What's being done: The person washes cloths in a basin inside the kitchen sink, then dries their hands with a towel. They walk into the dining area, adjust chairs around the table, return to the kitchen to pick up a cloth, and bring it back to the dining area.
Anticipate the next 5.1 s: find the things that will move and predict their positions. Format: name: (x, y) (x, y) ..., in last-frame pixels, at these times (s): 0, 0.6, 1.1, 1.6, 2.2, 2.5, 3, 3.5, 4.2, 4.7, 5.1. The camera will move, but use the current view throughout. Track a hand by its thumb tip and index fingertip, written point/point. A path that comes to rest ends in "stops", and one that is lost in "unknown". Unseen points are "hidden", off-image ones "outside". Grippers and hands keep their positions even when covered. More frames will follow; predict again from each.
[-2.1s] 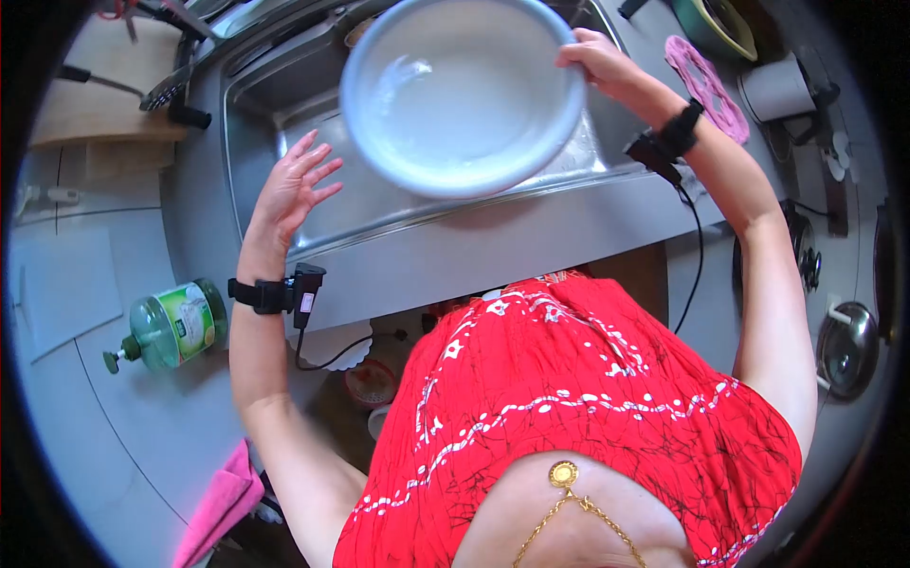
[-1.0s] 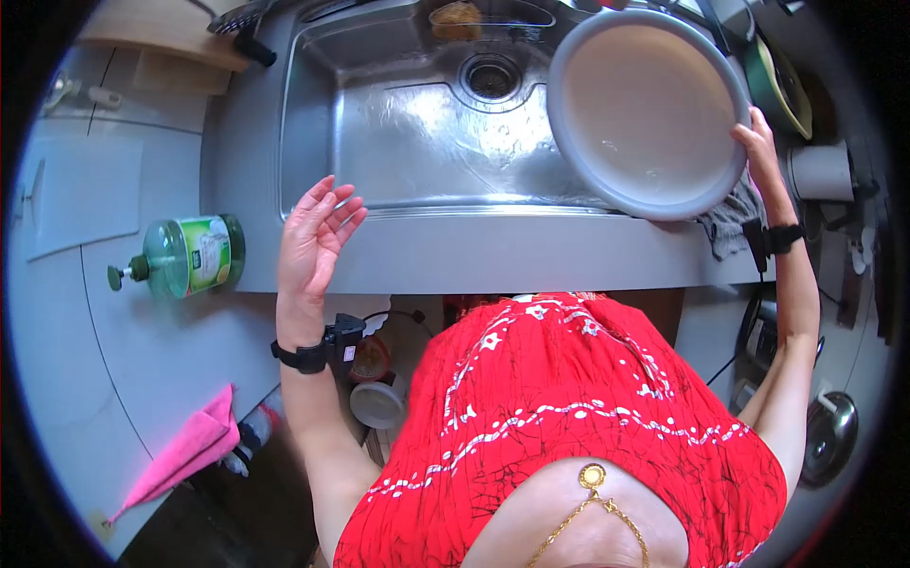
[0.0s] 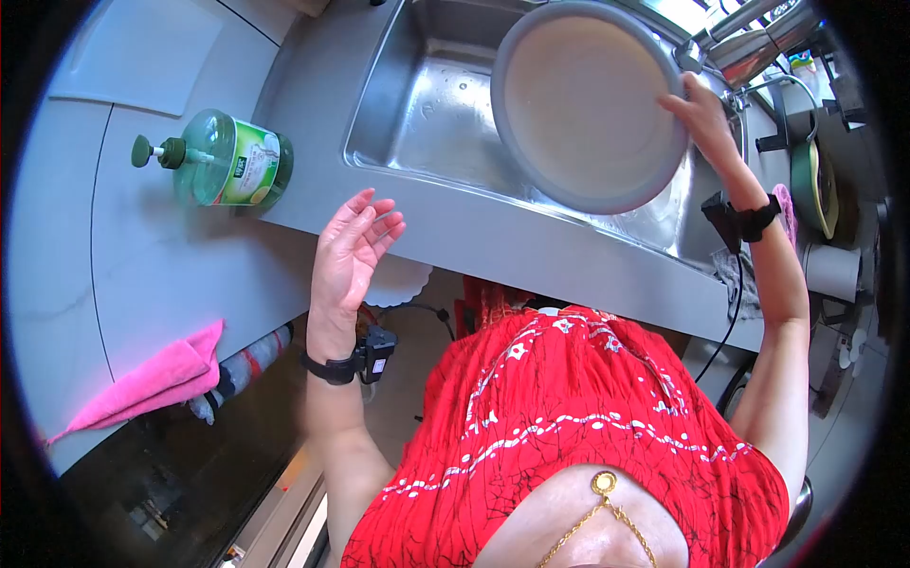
white plastic basin: (590, 108) (525, 92) (654, 154) (527, 74) (702, 171) (692, 168) (640, 144) (655, 142) (616, 151) stops
left hand: (366, 210)/(373, 192) (364, 239)/(371, 216) (382, 219)/(390, 198) (389, 212)/(394, 191) (412, 197)/(421, 179) (406, 200)/(415, 182) (390, 235)/(397, 213) (388, 262)/(393, 240) (413, 231)/(410, 203) (491, 90)/(483, 37) (450, 136)/(445, 110)
right hand: (664, 97)/(674, 89) (574, 78)/(588, 75) (692, 172)/(703, 158) (580, 117)/(598, 99) (729, 214)/(743, 208) (734, 202)/(743, 205) (713, 164)/(709, 167) (726, 165)/(720, 168) (648, 173)/(643, 157) (534, 64)/(523, 47) (551, 75)/(542, 67)

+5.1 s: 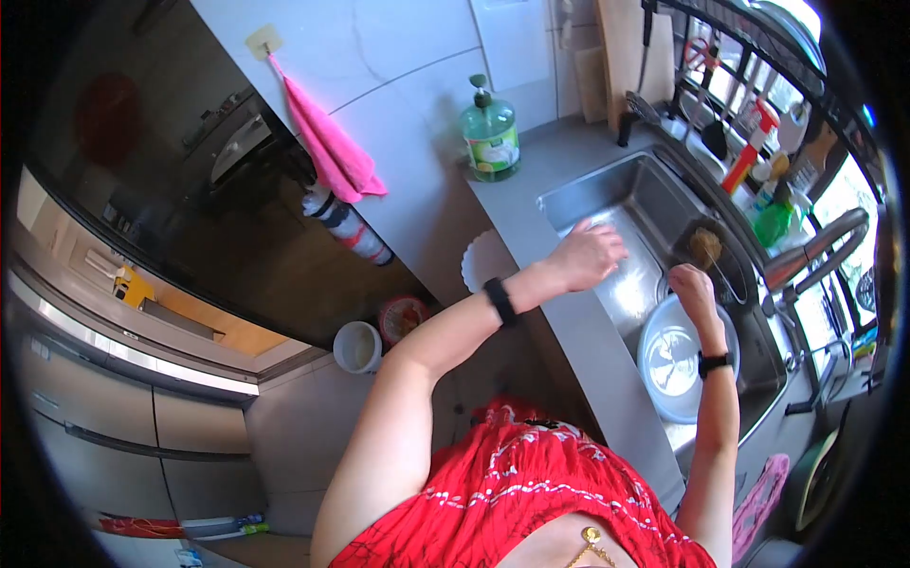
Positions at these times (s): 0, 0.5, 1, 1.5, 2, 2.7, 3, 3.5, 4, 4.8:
pink hand towel: (330, 146) (330, 146) (373, 154) (399, 166) (445, 142) (425, 154) (424, 176) (444, 131) (456, 134) (483, 136)
left hand: (615, 264)/(623, 248) (368, 156)/(340, 139) (386, 186)/(364, 188) (417, 152)/(429, 148) (486, 138)/(474, 123) (456, 158)/(453, 144) (472, 154)/(479, 158) (467, 154)/(445, 137) (431, 140)/(450, 144) (481, 150)/(447, 134)
right hand: (681, 279)/(679, 270) (632, 269)/(626, 263) (452, 276)/(441, 263) (459, 204)/(442, 182) (465, 154)/(449, 151) (446, 167)/(442, 146) (448, 136)/(443, 137) (454, 142)/(434, 151) (451, 149)/(438, 158) (455, 157)/(439, 154)

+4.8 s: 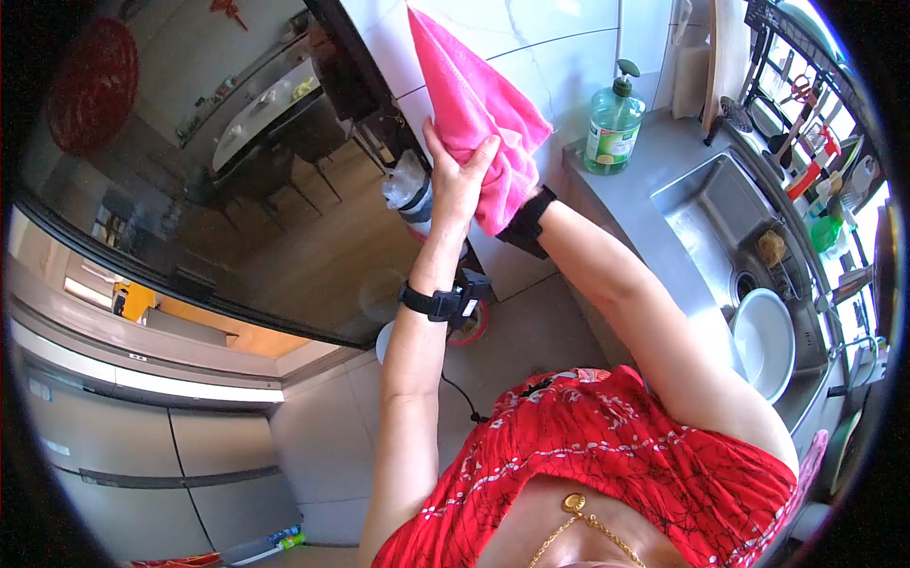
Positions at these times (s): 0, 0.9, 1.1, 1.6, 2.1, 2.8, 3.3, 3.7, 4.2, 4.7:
pink hand towel: (481, 121) (422, 154) (456, 132) (434, 155) (506, 137) (443, 131) stops
left hand: (485, 133)/(449, 114) (365, 89)/(396, 64) (386, 85)/(405, 67) (442, 149)/(456, 134) (359, 168)/(424, 149) (461, 165)/(539, 169) (472, 220)/(518, 227) (432, 289)/(445, 283) (296, 302)/(335, 273) (398, 411)/(376, 396)
right hand: (456, 141)/(439, 138) (434, 158)/(433, 123) (440, 161)/(440, 124) (447, 130)/(433, 139) (500, 161)/(494, 129) (602, 199)/(599, 194) (719, 215)/(724, 198) (725, 219)/(729, 210) (684, 195)/(680, 179) (528, 285)/(520, 272)

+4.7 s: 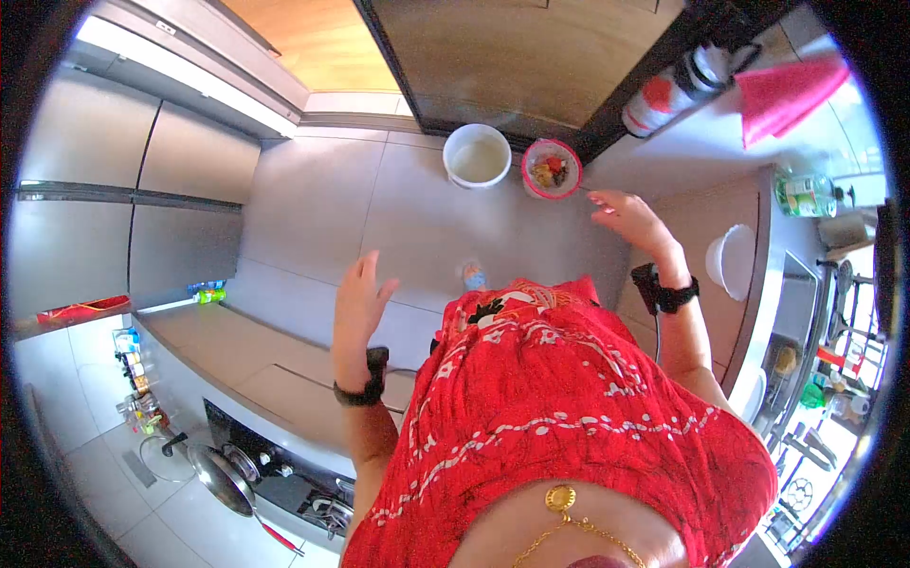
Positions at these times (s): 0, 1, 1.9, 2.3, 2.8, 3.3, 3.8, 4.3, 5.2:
left hand: (398, 285)/(375, 256) (412, 358)/(384, 351) (341, 196)/(329, 180) (380, 44)/(372, 32) outside outside outside outside outside
right hand: (601, 219)/(597, 199) (492, 182)/(482, 172) (425, 106)/(422, 96) (466, 9)/(466, 8) outside outside outside outside outside

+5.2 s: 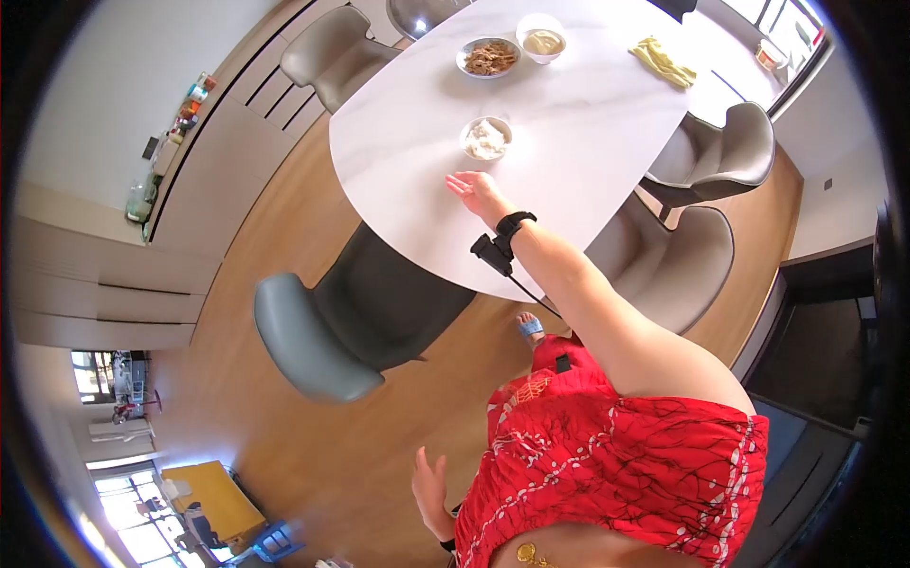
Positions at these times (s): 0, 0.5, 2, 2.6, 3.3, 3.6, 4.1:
small white bowl of rice: (486, 139) (497, 119) (520, 88) stops
left hand: (444, 459)/(423, 449) (413, 427)/(394, 416) (379, 484)/(366, 481) (325, 532)/(325, 531) (294, 474)/(297, 473) (273, 461)/(275, 460) (219, 385)/(220, 379)
right hand: (458, 175)/(461, 171) (489, 138)/(491, 133) (318, 376)/(317, 374) (252, 453)/(256, 453) (218, 372)/(221, 370) (323, 360)/(328, 359) (342, 397)/(345, 400)

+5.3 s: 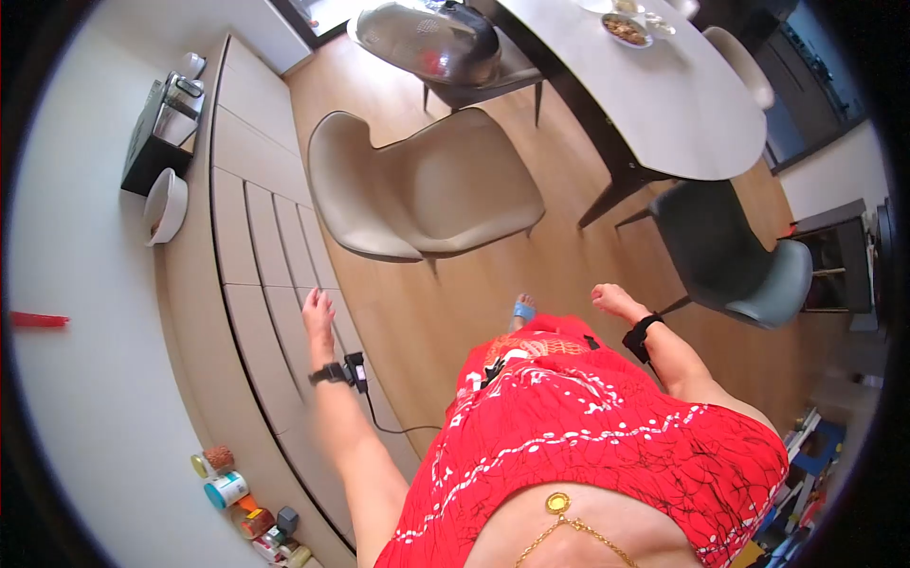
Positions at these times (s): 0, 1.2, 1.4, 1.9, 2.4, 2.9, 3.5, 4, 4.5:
beige dining chair: (419, 187) (456, 232) (460, 223) (489, 183) (497, 179) (500, 185) (526, 192) stops
left hand: (326, 295)/(318, 289) (372, 283)/(352, 256) (383, 267)/(363, 238) (420, 211)/(401, 184) (423, 215)/(408, 192) (435, 226)/(412, 203) (445, 192)/(423, 178) (442, 194)/(423, 175) (437, 196)/(419, 176)
right hand: (596, 299)/(595, 294) (481, 336)/(464, 316) (494, 324)/(477, 304) (536, 276)/(514, 252) (538, 270)/(519, 250) (555, 288)/(530, 258) (589, 283)/(585, 287) (589, 287)/(587, 289) (579, 289)/(579, 291)

